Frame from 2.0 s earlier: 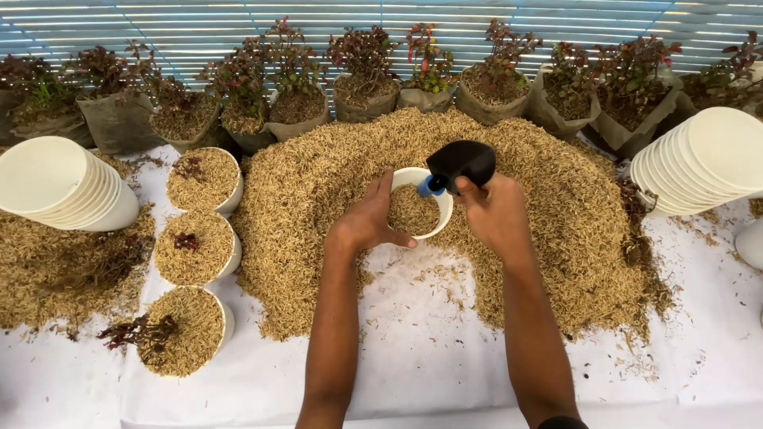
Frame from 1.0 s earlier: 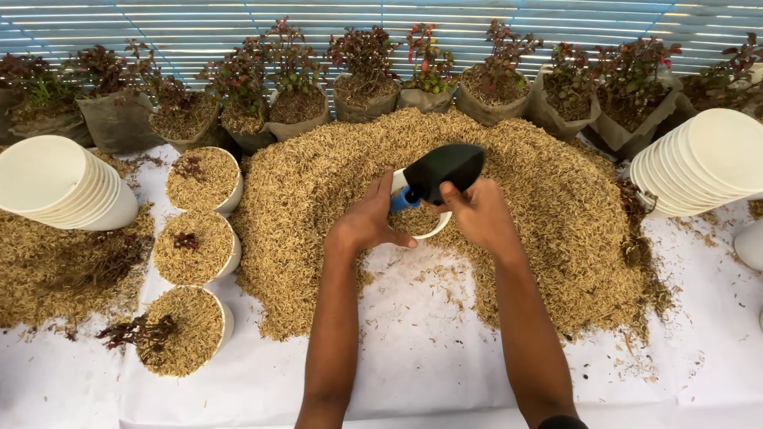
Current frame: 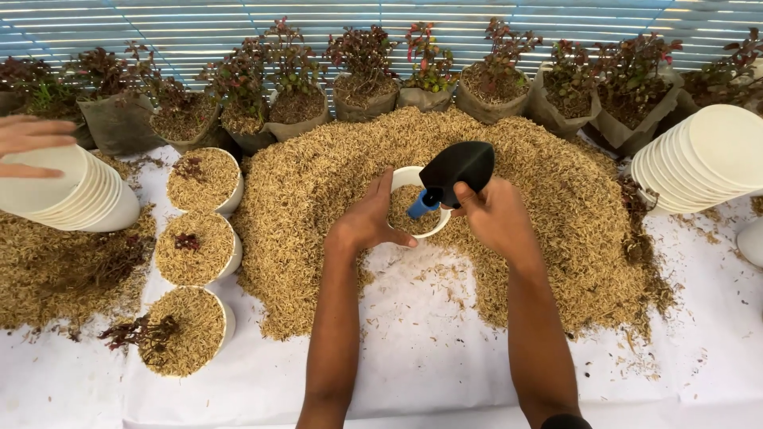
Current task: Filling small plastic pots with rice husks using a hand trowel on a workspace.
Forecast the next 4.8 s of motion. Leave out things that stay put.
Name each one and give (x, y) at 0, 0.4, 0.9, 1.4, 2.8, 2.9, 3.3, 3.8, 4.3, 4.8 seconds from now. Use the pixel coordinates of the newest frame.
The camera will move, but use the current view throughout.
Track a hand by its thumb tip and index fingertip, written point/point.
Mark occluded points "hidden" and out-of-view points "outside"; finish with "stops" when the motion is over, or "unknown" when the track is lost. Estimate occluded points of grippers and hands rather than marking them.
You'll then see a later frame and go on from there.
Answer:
black hand trowel with blue handle: (447, 182) (445, 176) (455, 179) (451, 177) (515, 169) (510, 166) (480, 184) (484, 199) (477, 194) (501, 183)
right hand: (456, 183)/(453, 200) (449, 180)/(445, 192) (466, 181)/(461, 198) (454, 175)/(449, 195) (537, 146)/(508, 151) (527, 146)/(499, 148) (497, 197)/(485, 193) (496, 220)/(491, 206) (486, 215)/(483, 199) (517, 211)/(515, 190)

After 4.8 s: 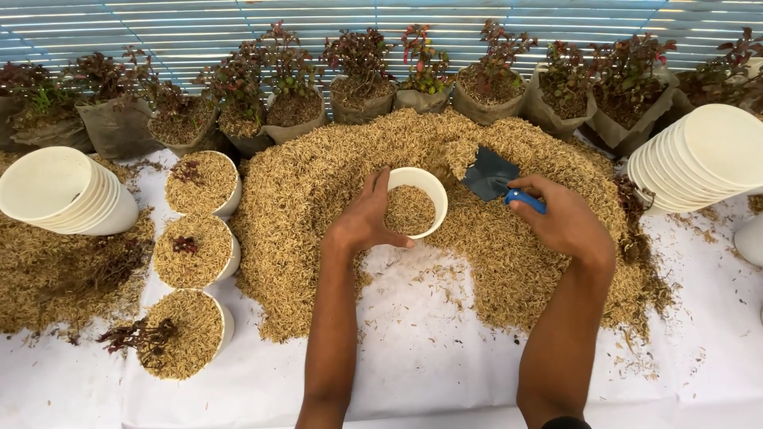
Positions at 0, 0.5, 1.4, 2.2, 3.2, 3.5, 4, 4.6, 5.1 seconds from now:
black hand trowel with blue handle: (497, 184) (503, 203) (480, 195) (483, 186) (503, 136) (487, 147) (470, 169) (460, 165) (448, 172)
right hand: (513, 211)/(511, 190) (521, 229)/(512, 210) (493, 218)/(489, 199) (499, 210)/(497, 192) (511, 156)/(503, 151) (451, 181)/(465, 155) (455, 181)/(460, 165) (447, 173)/(447, 163) (440, 178)/(439, 167)

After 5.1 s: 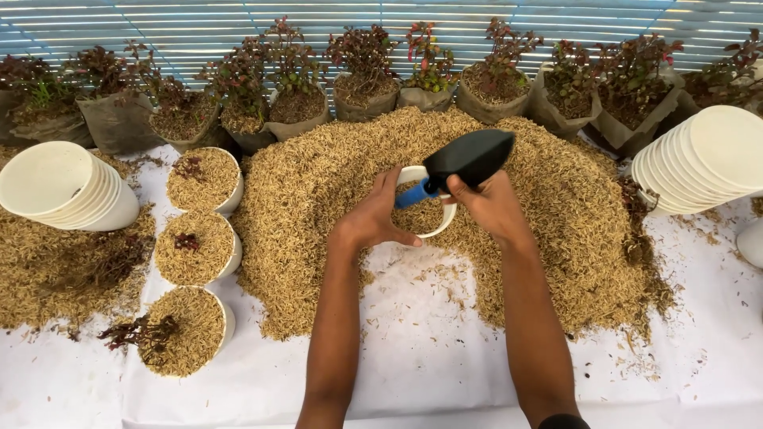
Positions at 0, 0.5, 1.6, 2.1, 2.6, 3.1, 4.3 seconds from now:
right hand: (445, 176)/(444, 165) (442, 177)/(442, 164) (448, 186)/(443, 186) (465, 192)/(466, 204) (452, 179)/(450, 194) (459, 179)/(455, 184) (449, 174)/(450, 185)

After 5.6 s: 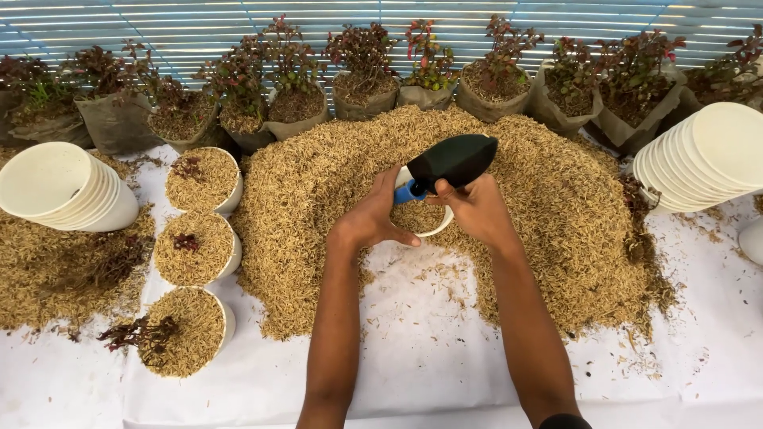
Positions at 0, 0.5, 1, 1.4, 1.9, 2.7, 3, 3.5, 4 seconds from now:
black hand trowel with blue handle: (441, 172) (444, 178) (455, 181) (464, 178) (453, 174) (453, 166) (457, 164) (465, 169) (457, 171)
right hand: (428, 177)/(423, 173) (441, 185)/(441, 211) (457, 199)/(456, 208) (465, 195)/(463, 202) (455, 194)/(459, 207) (449, 178)/(453, 195) (452, 179)/(455, 195) (460, 180)/(461, 181) (458, 178)/(465, 198)

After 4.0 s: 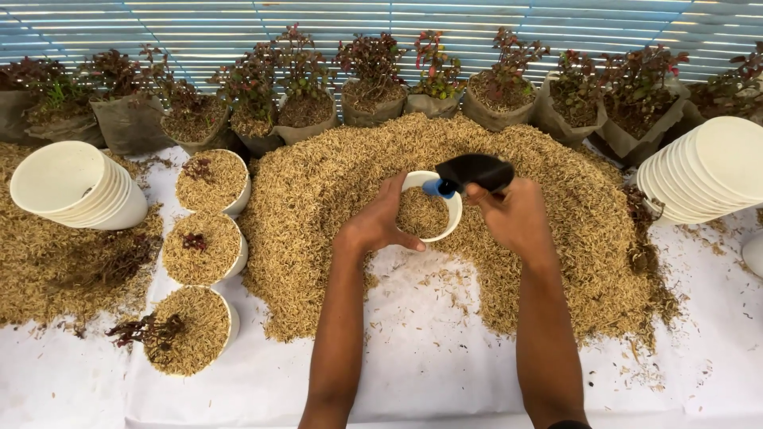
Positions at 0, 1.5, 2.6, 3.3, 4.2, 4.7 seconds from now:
black hand trowel with blue handle: (464, 178) (455, 194) (457, 185) (454, 182) (464, 184) (454, 188)
right hand: (464, 184)/(470, 204) (464, 198)/(461, 210) (469, 190)/(461, 197) (459, 183)/(451, 192) (477, 187)/(470, 199) (466, 192)/(459, 202)

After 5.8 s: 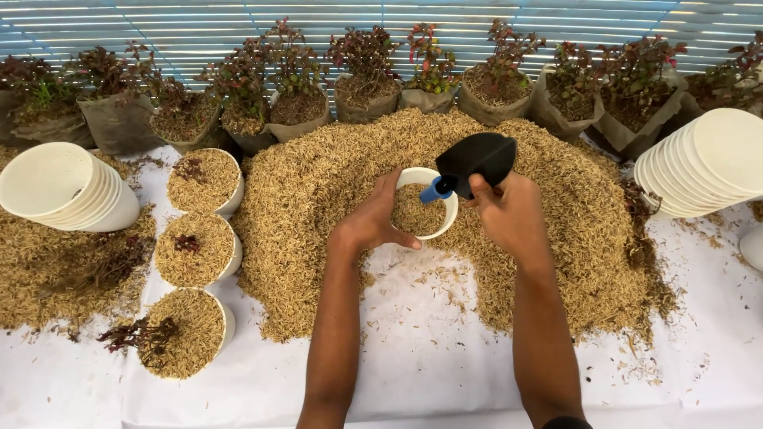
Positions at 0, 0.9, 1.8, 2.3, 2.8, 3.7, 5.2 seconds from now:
black hand trowel with blue handle: (464, 170) (518, 166) (506, 202) (483, 193) (500, 186) (491, 190) (505, 145)
right hand: (469, 178)/(465, 192) (533, 150)/(519, 142) (521, 228)/(517, 207) (495, 221)/(494, 200) (517, 212)/(513, 192) (505, 219)/(504, 197) (513, 182)/(525, 164)

